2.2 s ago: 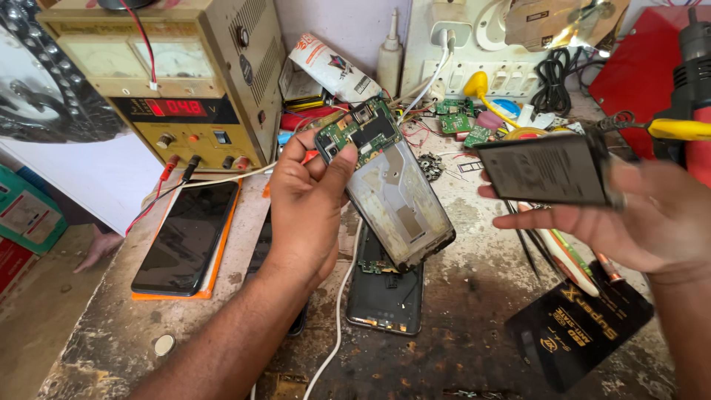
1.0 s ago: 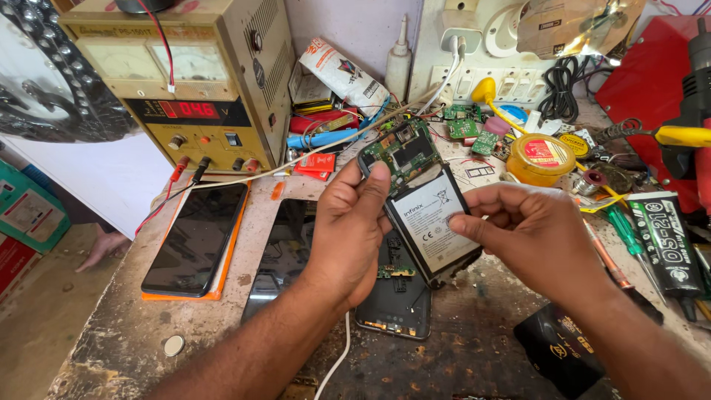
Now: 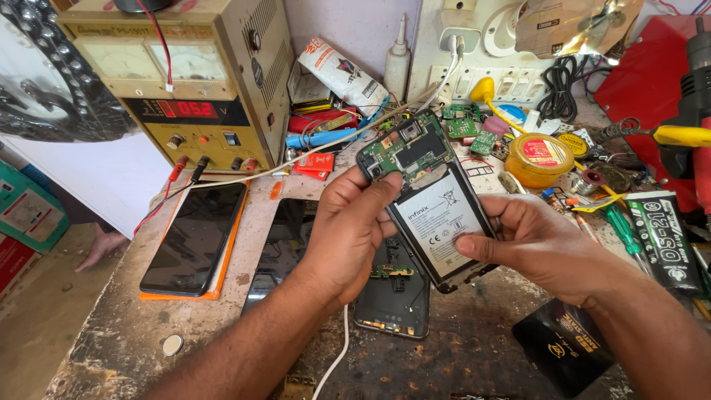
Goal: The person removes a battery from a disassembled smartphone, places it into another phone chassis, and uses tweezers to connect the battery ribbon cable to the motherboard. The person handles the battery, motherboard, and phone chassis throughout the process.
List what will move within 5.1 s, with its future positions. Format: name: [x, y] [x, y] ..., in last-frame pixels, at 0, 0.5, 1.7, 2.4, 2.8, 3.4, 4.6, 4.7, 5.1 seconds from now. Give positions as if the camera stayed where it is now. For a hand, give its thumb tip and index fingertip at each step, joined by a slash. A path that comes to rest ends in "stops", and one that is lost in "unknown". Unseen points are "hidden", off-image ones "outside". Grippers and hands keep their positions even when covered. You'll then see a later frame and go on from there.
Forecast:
Infinix phone battery with white label: [442, 224] [448, 222] [457, 229] [456, 222] [470, 263] [478, 269] [477, 288] stops
phone chassis with green motherboard: [429, 200] [435, 197] [448, 205] [447, 196] [472, 232] [482, 237] [477, 260] stops
left hand: [397, 176]/[408, 167] [415, 193]/[416, 153] [432, 218]/[409, 154] [426, 197]/[435, 152] [452, 240]/[467, 200] [463, 248]/[476, 207] [464, 250]/[471, 201] [465, 254]/[473, 203] [468, 256]/[476, 201]
right hand: [459, 247]/[436, 227] [463, 245]/[441, 224] [463, 251]/[449, 232] [468, 245]/[448, 230] [481, 230]/[487, 163] [489, 236]/[489, 185] [485, 244]/[473, 180] [483, 242]/[474, 181] [488, 239]/[482, 184]

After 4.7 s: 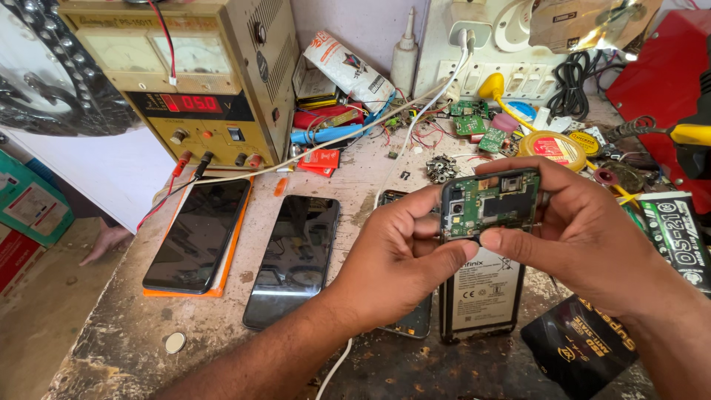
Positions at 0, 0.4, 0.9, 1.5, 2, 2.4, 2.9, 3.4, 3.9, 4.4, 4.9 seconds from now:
Infinix phone battery with white label: [484, 289] [483, 285] [479, 284] [482, 284] [482, 281] [479, 278] [486, 278] [506, 301] [493, 305] stops
phone chassis with green motherboard: [485, 260] [486, 256] [482, 254] [483, 253] [485, 249] [482, 248] [482, 248] [502, 284] [490, 290] stops
thin black antenna cable: hidden hidden hidden hidden hidden hidden hidden [413, 257] [413, 257] [401, 244] [419, 240]
left hand: [472, 253]/[481, 202] [475, 256]/[484, 200] [465, 243]/[475, 195] [469, 252]/[478, 193] [475, 253]/[483, 188] [470, 248]/[478, 195] [464, 246]/[470, 198] [389, 172]/[394, 156] [385, 202]/[387, 196] [378, 171]/[379, 164] [390, 172]/[389, 163]
right hand: [490, 242]/[481, 179] [495, 239]/[489, 183] [490, 234]/[486, 154] [484, 229]/[484, 151] [489, 230]/[494, 139] [484, 226]/[499, 126] [480, 225]/[495, 133] [499, 222]/[483, 203] [464, 233]/[475, 210] [399, 211]/[416, 208] [398, 205]/[420, 205]

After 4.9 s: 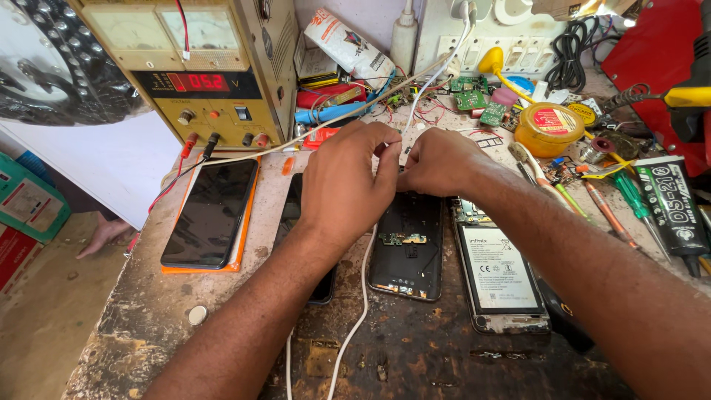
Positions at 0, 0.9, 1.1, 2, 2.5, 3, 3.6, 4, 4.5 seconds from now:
small green charging sub-board: [402, 239] [402, 239] [402, 239] [449, 186] [466, 177] [464, 178] [538, 284] [501, 322] [504, 323]
thin black antenna cable: [422, 217] [539, 213] [487, 227] [493, 245] stops
left hand: [393, 149]/[392, 141] [439, 188]/[445, 180] [398, 217]/[400, 203] [444, 199]/[448, 181] [459, 195]/[463, 160] [459, 194]/[460, 160] [511, 281]/[508, 250] [472, 299]/[483, 293] [472, 344]/[483, 321]
right hand: [399, 185]/[420, 184] [506, 135]/[513, 143] [477, 159]/[483, 164] [479, 199]/[473, 176] [490, 198]/[491, 178] [487, 200]/[488, 172] [564, 292]/[555, 271] [536, 333]/[531, 318] [529, 342]/[526, 320]

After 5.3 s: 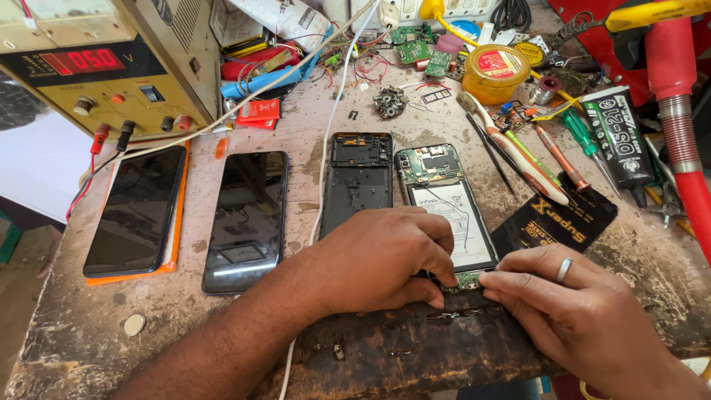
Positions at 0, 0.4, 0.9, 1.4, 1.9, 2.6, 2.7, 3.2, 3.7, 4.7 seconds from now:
phone chassis with green motherboard: [448, 214] [448, 214] [448, 214] [448, 214] [448, 214] [448, 214] [448, 214] [448, 214] [448, 214] [438, 232]
thin black antenna cable: [450, 203] [450, 203] [450, 203] [450, 203] [450, 203] [471, 225] [477, 224] hidden hidden hidden
left hand: [438, 310]/[444, 289] [439, 310]/[445, 283] [438, 309]/[445, 280] [438, 306]/[442, 294] [427, 232]/[422, 222] [372, 145]/[369, 140] [376, 145]/[371, 139] [412, 190]/[412, 177] [422, 196]/[431, 171] [430, 181]/[424, 165]
right hand: [501, 304]/[490, 281] [497, 289]/[487, 273] [498, 294]/[485, 278] [493, 311]/[476, 286] [479, 217]/[481, 204] [408, 169]/[415, 167] [410, 166]/[419, 169] [493, 150]/[497, 164] [475, 181]/[486, 189] [466, 180]/[474, 180]

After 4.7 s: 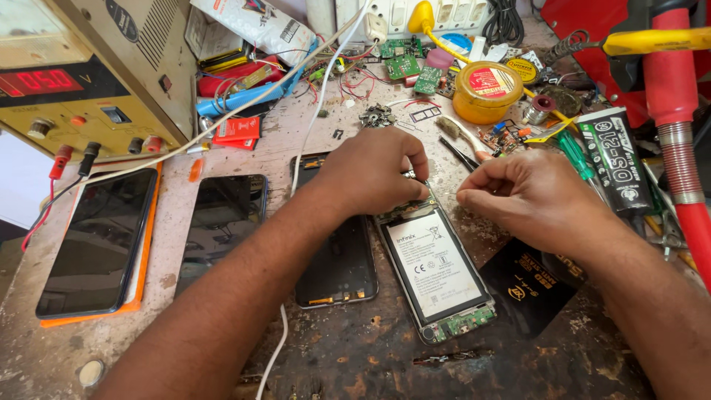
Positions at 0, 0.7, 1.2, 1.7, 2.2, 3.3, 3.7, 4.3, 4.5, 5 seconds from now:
left hand: [421, 197]/[415, 181] [432, 195]/[415, 182] [431, 195]/[417, 181] [430, 197]/[418, 181] [431, 196]/[417, 182] [429, 197]/[422, 183] [433, 198]/[420, 185] stops
right hand: [457, 197]/[466, 196] [453, 201]/[461, 198] [449, 196]/[458, 196] [452, 195]/[457, 197] [453, 196]/[457, 197] [445, 204]/[456, 205] [445, 203]/[459, 204] stops

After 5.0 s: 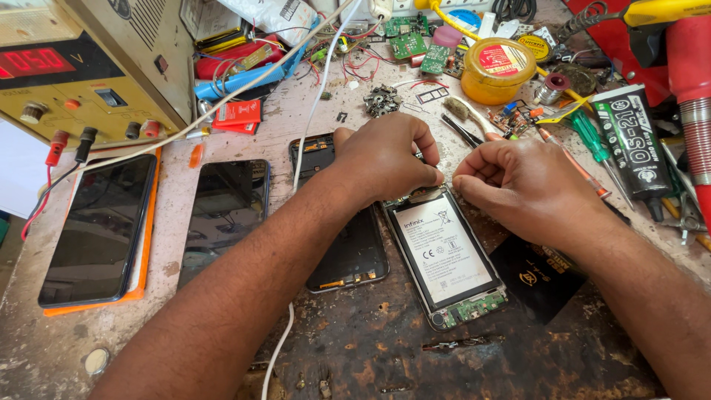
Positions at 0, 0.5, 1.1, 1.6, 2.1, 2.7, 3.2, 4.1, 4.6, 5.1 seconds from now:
right hand: [453, 182]/[465, 184] [452, 190]/[464, 192] [452, 191]/[455, 182] [450, 191]/[458, 187] [452, 194]/[455, 185] [456, 193]/[451, 185] [461, 188]/[452, 177] [450, 192]/[441, 182] [468, 180]/[460, 172] [451, 181]/[453, 182]

